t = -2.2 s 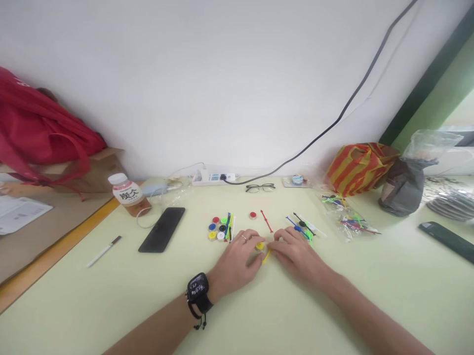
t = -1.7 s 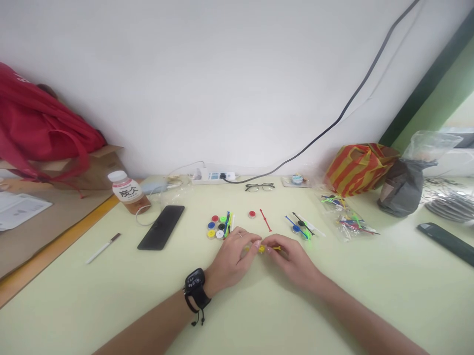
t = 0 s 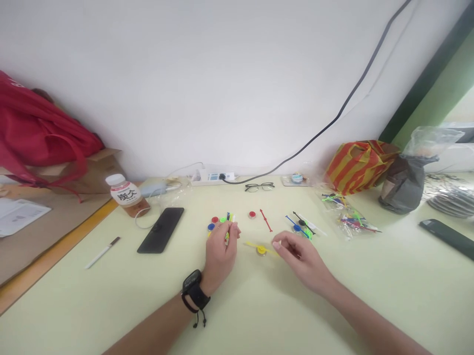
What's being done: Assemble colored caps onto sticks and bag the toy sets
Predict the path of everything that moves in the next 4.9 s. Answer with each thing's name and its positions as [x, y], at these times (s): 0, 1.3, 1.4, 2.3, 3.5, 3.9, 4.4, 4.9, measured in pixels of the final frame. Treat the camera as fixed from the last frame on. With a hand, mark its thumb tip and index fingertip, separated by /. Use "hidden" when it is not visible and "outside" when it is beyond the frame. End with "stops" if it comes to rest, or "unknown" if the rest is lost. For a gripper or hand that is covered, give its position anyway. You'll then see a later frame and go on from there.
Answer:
yellow arrow stick: [260, 249] [252, 246] [251, 246] [295, 225] stops
red round cap: [252, 214] [252, 214] [252, 214] [252, 214] [252, 214] [252, 214] [252, 214] [259, 246]
red arrow stick: [266, 220] [266, 220] [266, 220] [265, 219] [265, 248] [261, 229] [263, 221] [273, 244]
left hand: [234, 226]/[237, 237] [244, 237]/[251, 232] [245, 238]/[251, 232] [251, 243]/[258, 242] [257, 251]/[266, 255] [248, 236]/[254, 233] [257, 246]/[261, 254] [257, 247]/[258, 238]
right hand: [275, 246]/[277, 257] [268, 268]/[254, 245] [267, 267]/[253, 244] [273, 258]/[265, 240] [278, 250]/[267, 252] [277, 246]/[267, 239] [270, 247]/[264, 227] [280, 235]/[291, 254]

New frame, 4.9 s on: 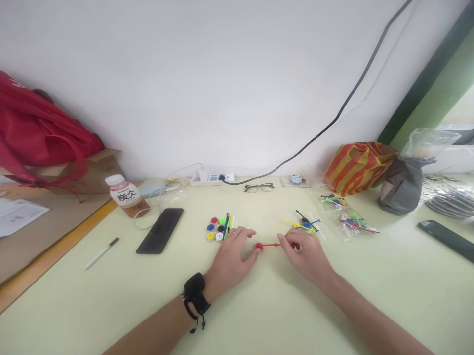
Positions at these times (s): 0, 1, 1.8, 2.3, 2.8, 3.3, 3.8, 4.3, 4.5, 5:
yellow round cap: [295, 226] [295, 226] [295, 226] [295, 226] [295, 226] [295, 225] [295, 225] [295, 225] [287, 228] [284, 225]
red arrow stick: [273, 245] [266, 244] [264, 244] [260, 245] stops
blue arrow spinner: [307, 225] [307, 225] [307, 225] [307, 225] [307, 225] [307, 225] [307, 225] [303, 224] [295, 226] [293, 223]
left hand: [256, 248]/[258, 239] [257, 252]/[266, 247] [259, 249]/[265, 248] [259, 249]/[263, 246] [261, 255]/[265, 255] [248, 236]/[251, 232] [247, 235]/[250, 235] [244, 235]/[247, 232] [249, 240]/[252, 232] [259, 251]/[266, 249]
right hand: [279, 236]/[291, 255] [270, 240]/[268, 248] [267, 242]/[266, 250] [265, 245]/[264, 250] [266, 243]/[264, 248] [272, 242]/[273, 232] [279, 235]/[288, 250] [295, 228]/[297, 215] [287, 232]/[289, 222] [289, 228]/[295, 210]

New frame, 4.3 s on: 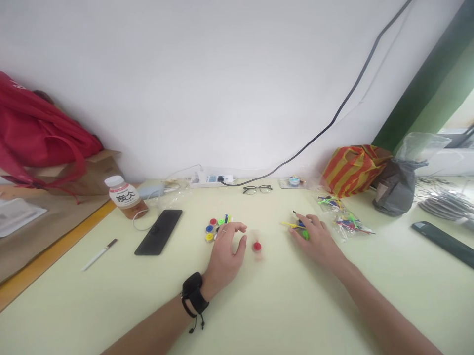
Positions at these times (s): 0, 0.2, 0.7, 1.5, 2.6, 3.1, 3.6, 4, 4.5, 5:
yellow round cap: [293, 226] [285, 229] [283, 226] [259, 232] hidden [256, 246] stops
yellow arrow stick: [292, 226] [288, 230] [286, 227] hidden hidden [254, 247] stops
red round cap: [256, 247] [256, 247] [260, 249] [259, 251] [251, 257] stops
red arrow stick: [256, 247] [256, 247] [260, 248] [258, 252] [252, 257] stops
blue arrow spinner: [301, 225] [294, 227] [292, 224] [259, 244] [262, 249] [249, 247] stops
green arrow spinner: [304, 234] [299, 234] [298, 230] [281, 253] [284, 253] stops
black arrow spinner: [299, 220] [294, 219] [295, 219] hidden hidden [266, 247] stops
clear plastic bag: hidden hidden hidden hidden hidden [321, 191] [315, 193] [320, 177] [256, 199] [255, 202]
left hand: [244, 236]/[246, 233] [248, 240]/[251, 233] [258, 252]/[265, 250] [260, 258]/[265, 237] [266, 259]/[267, 249] [259, 229]/[261, 230] [239, 211]/[237, 219] [236, 191]/[237, 191] [254, 201]/[254, 195] [248, 190]/[241, 197]
right hand: [293, 230]/[296, 217] [286, 233]/[287, 223] [288, 229]/[293, 211] [272, 262]/[260, 244] [269, 258]/[264, 248] [302, 212]/[302, 206] [309, 197]/[308, 191] [314, 165]/[311, 153] [263, 204]/[258, 188] [265, 193]/[263, 199]

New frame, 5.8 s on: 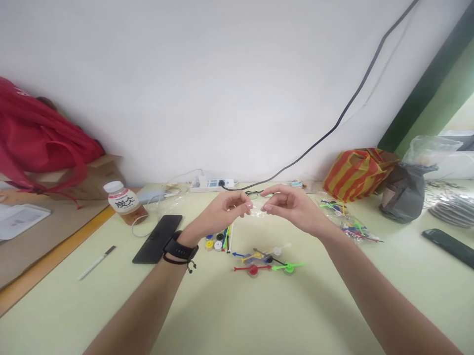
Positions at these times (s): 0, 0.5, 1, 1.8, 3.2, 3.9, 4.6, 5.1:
white arrow spinner: [278, 251] [278, 251] [278, 251] [278, 251] [278, 251] [275, 250] [288, 186] [262, 208]
clear plastic bag: [257, 214] [254, 207] [251, 197] [258, 210] [267, 213] [233, 209] [241, 217] [246, 219]
left hand: [255, 205]/[254, 211] [223, 175]/[229, 185] [227, 176]/[229, 185] [247, 195]/[266, 198] [261, 226]/[275, 192] [242, 210]/[251, 193] [253, 228]/[257, 200] [255, 226]/[269, 204]
right hand: [265, 209]/[261, 198] [269, 209]/[265, 201] [270, 197]/[286, 197] [289, 211]/[261, 210] unknown

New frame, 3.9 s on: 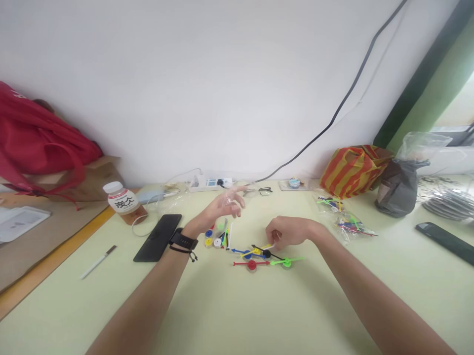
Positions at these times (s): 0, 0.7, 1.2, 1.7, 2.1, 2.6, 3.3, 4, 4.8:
black arrow spinner: [266, 253] [266, 253] [266, 253] [267, 253] [268, 228] [276, 191] [255, 214] [253, 215] [253, 218]
white arrow spinner: [273, 246] [284, 183] [259, 204] [242, 219] [239, 225] [239, 227] [240, 233] [239, 233] [247, 227]
clear plastic bag: [231, 207] [240, 214] [244, 216] [241, 213] [238, 217] [239, 220] [244, 224] [245, 223] [255, 213]
left hand: [240, 208]/[249, 191] [251, 225]/[255, 198] [253, 222]/[267, 202] [242, 206]/[256, 198] [236, 190]/[260, 202] [244, 194]/[264, 205] [252, 196]/[274, 214] [252, 196]/[268, 215] [252, 201]/[265, 217]
right hand: [276, 252]/[274, 247] [289, 178]/[289, 178] [270, 188]/[267, 196] [260, 251]/[256, 249] [267, 218]/[265, 221] [295, 183]/[291, 185] [267, 202]/[264, 205] [263, 199]/[263, 203] [279, 189]/[276, 194]

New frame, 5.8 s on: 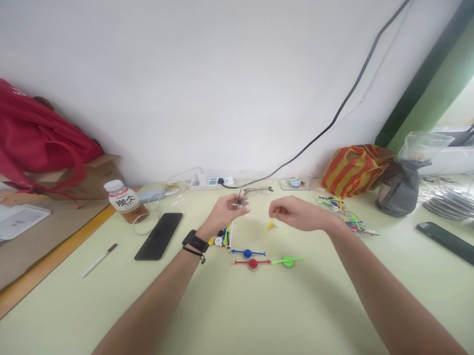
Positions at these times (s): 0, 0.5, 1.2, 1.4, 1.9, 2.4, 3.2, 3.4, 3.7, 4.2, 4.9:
yellow round cap: [271, 225] [284, 180] [253, 184] [254, 210] [260, 214] [264, 219] hidden hidden hidden [265, 214] [266, 222]
yellow arrow stick: [272, 224] [284, 180] [253, 184] [254, 210] [260, 214] [264, 219] hidden hidden hidden [265, 214] [266, 222]
blue arrow spinner: [247, 253] [247, 253] [247, 253] [247, 253] [251, 247] [272, 183] [259, 217] [259, 219] [264, 208] [256, 211] [259, 218]
black arrow spinner: [239, 201] [248, 207] [234, 193] [244, 205] [254, 214] [259, 217] hidden hidden hidden [254, 214] hidden
clear plastic bag: [242, 197] [248, 205] [241, 183] [247, 203] [253, 211] [256, 216] [258, 220] [258, 219] [260, 210] [258, 206] [260, 213]
left hand: [252, 210]/[248, 200] [259, 217]/[257, 208] [248, 199]/[245, 192] [254, 214]/[253, 202] [258, 223]/[255, 209] [262, 230]/[260, 209] [261, 232]/[259, 229] [260, 229]/[264, 223] [269, 229]/[264, 208] [269, 225]/[266, 212] [270, 224]/[266, 221]
right hand: [277, 217]/[275, 222] [295, 173]/[296, 174] [261, 252]/[261, 248] [266, 257]/[267, 259] [267, 243]/[263, 250] [286, 182]/[283, 180] [265, 204]/[260, 208] [265, 207]/[265, 213] [272, 202]/[271, 207] [274, 195]/[270, 194] [260, 262]/[260, 262]

